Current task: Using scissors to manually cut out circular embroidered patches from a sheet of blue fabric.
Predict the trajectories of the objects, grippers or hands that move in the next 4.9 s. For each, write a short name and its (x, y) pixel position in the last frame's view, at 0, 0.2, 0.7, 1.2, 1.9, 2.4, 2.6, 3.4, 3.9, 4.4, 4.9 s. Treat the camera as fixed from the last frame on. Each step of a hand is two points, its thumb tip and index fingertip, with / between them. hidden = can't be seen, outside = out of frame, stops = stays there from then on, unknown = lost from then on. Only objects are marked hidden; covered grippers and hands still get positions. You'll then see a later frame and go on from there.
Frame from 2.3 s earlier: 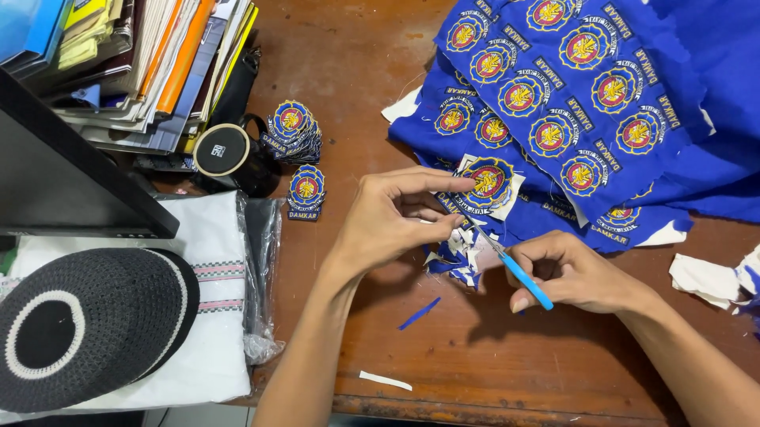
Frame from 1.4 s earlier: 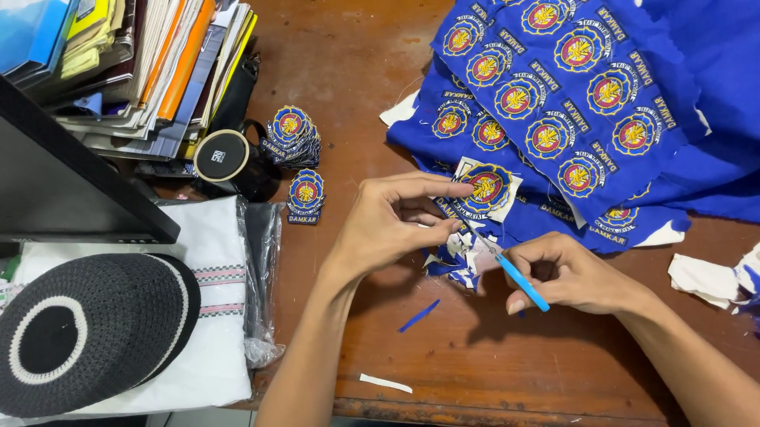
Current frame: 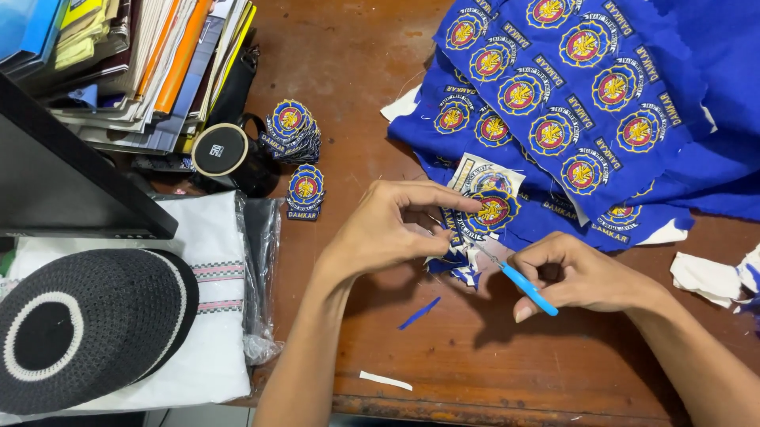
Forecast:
blue-handled scissors: (511, 272) (510, 273) (509, 276) (509, 276) (533, 263) (612, 196) (605, 190) (564, 185) (552, 198) (587, 190) (538, 213)
embroidered DAMKAR patch: (487, 213) (486, 219) (484, 223) (483, 222) (476, 195) (478, 168) (480, 167) (497, 164) (492, 174) (494, 189) (511, 239)
left hand: (442, 242)/(478, 207) (441, 247)/(477, 213) (437, 250)/(476, 218) (438, 248)/(476, 217) (438, 227)/(466, 190) (450, 190)/(461, 165) (459, 197)/(464, 156) (476, 179)/(475, 154) (482, 193)/(469, 152) (485, 205)/(469, 159) (514, 238)/(512, 193)
right hand: (511, 317)/(555, 289) (512, 320)/(555, 287) (513, 320)/(555, 291) (511, 322)/(553, 290) (537, 312)/(585, 291) (618, 224)/(671, 232) (611, 217)/(648, 226) (560, 211)/(585, 201) (534, 218)/(557, 214) (542, 207)/(567, 213) (512, 236)/(541, 236)

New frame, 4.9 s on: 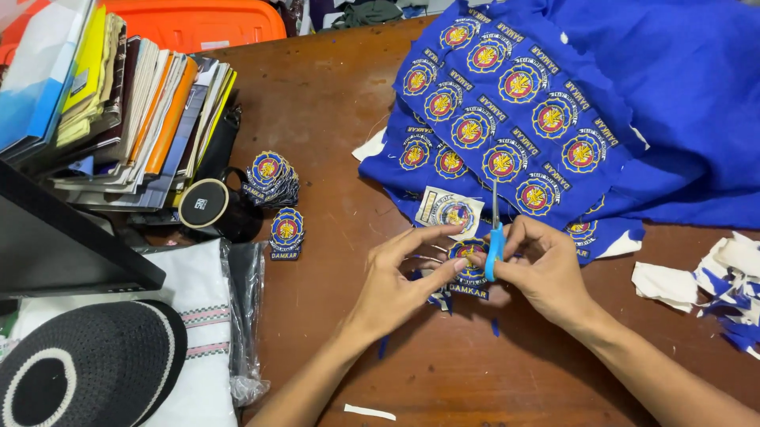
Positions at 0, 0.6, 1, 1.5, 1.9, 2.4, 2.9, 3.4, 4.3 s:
blue-handled scissors: (495, 237) (482, 252) (483, 245) (470, 260) (462, 268) stops
embroidered DAMKAR patch: (469, 264) (456, 278) (448, 271) (406, 258) (408, 267) (410, 272) (410, 270) (411, 271) (415, 261)
left hand: (467, 264)/(460, 223) (436, 257)/(442, 252) (429, 251)/(435, 248) (396, 235)/(399, 234) (400, 241)/(405, 240) (403, 243)/(407, 246) (402, 242)/(408, 245) (407, 243)/(408, 249) (403, 234)/(409, 240)
right hand: (474, 261)/(501, 259) (463, 276)/(489, 275) (471, 268)/(492, 269) (483, 281)/(490, 270) (477, 289)/(496, 274) (477, 284)/(492, 273) (481, 282)/(495, 269) (479, 282)/(496, 270) (475, 282)/(496, 273)

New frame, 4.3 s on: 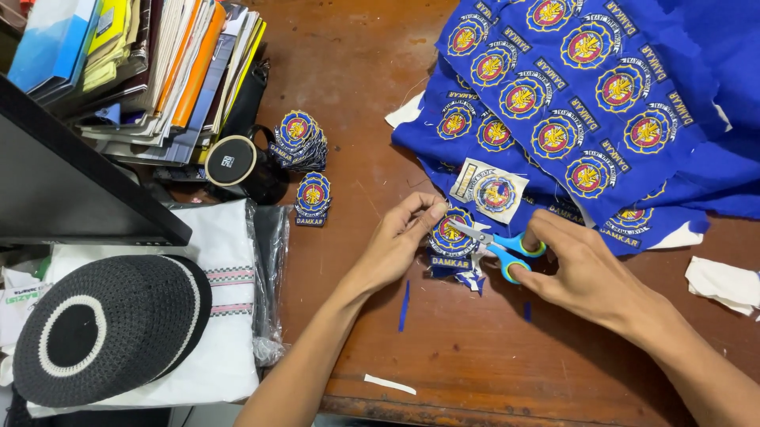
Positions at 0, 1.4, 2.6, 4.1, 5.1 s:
blue-handled scissors: (499, 246) (494, 248) (527, 215) (520, 222) (504, 254)
embroidered DAMKAR patch: (451, 237) (444, 238) (485, 235) (478, 236) (455, 243)
left hand: (441, 208)/(445, 215) (446, 208)/(448, 217) (450, 206)/(444, 207) (467, 215)/(467, 218) (448, 213)/(451, 218)
right hand: (512, 265)/(539, 256) (509, 270)/(533, 265) (525, 245)/(542, 244) (513, 249)/(532, 248) (518, 276)/(554, 271)

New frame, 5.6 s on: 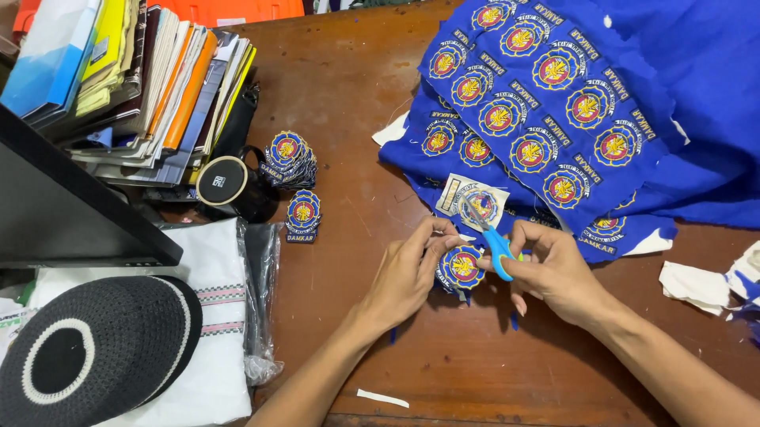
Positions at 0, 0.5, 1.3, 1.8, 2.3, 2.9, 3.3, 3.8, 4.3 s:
blue-handled scissors: (495, 243) (517, 221) (500, 244) (508, 234) (503, 240) (502, 240) (500, 255) stops
embroidered DAMKAR patch: (461, 268) (476, 241) (472, 273) (476, 263) (474, 268) (472, 268) (454, 251) (446, 249) (446, 245)
left hand: (452, 238)/(457, 237) (430, 231)/(417, 258) (457, 263)/(462, 258) (464, 256)/(467, 251) (458, 256)/(462, 253) (464, 262)/(462, 259) (445, 247)/(445, 245) (439, 240)/(439, 241) (437, 236)/(439, 237)
right hand: (491, 267)/(510, 266) (513, 249)/(534, 248) (500, 269)/(519, 268) (509, 261)/(529, 258) (499, 267)/(519, 263) (499, 267)/(522, 266) (514, 275)/(533, 270) (512, 286)/(537, 272) (513, 278)/(533, 269)

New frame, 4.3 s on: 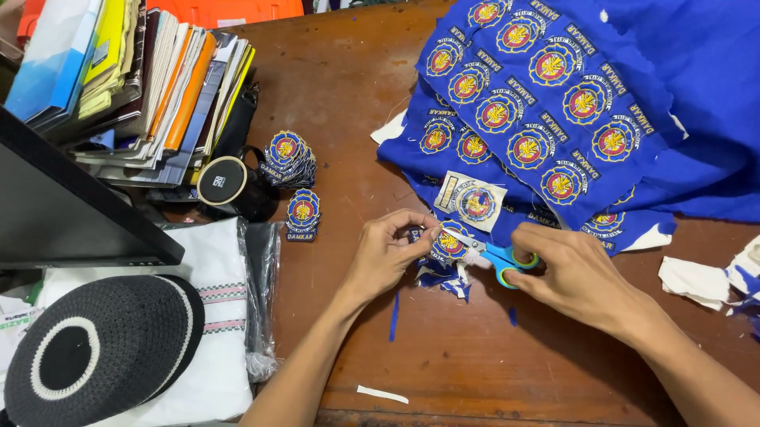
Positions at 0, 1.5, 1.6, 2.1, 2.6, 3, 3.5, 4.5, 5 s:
blue-handled scissors: (494, 255) (514, 218) (520, 215) (494, 238) (511, 221) (510, 228) (491, 243) stops
embroidered DAMKAR patch: (444, 242) (446, 230) (448, 234) (454, 247) (433, 248) (427, 250) (421, 253) stops
left hand: (435, 233)/(437, 234) (443, 230)/(430, 203) (441, 232)/(435, 210) (455, 237)/(446, 215) (433, 230)/(433, 223) (435, 225)/(438, 230) (430, 229)/(427, 232) (431, 228)/(412, 250) (431, 228)/(410, 253)
right hand: (511, 274)/(531, 264) (506, 244)/(524, 244) (516, 238)/(541, 241) (493, 266)/(513, 262) (519, 241)/(527, 238) (517, 247)/(539, 239) (504, 257)/(524, 248) (503, 255)/(526, 249) (498, 266)/(526, 247)

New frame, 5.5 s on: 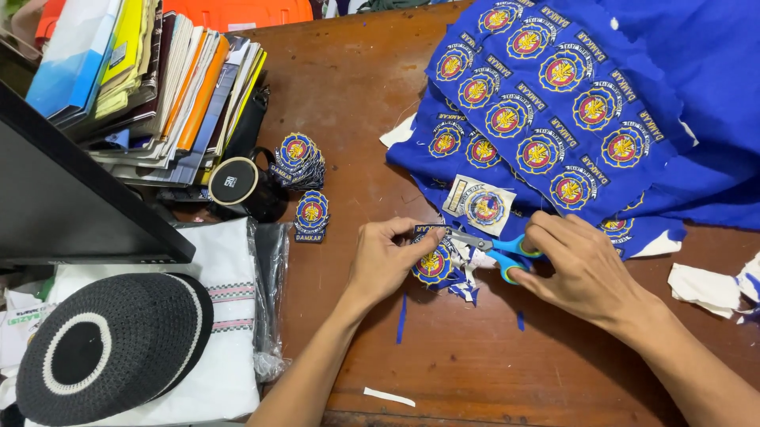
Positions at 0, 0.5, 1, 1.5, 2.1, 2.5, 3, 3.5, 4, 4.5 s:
left hand: (442, 233)/(426, 252) (441, 234)/(439, 231) (440, 235)/(442, 227) (441, 234)/(440, 228) (441, 234)/(440, 228) (441, 234)/(439, 241) (438, 228)/(438, 234) (443, 235)/(442, 226) stops

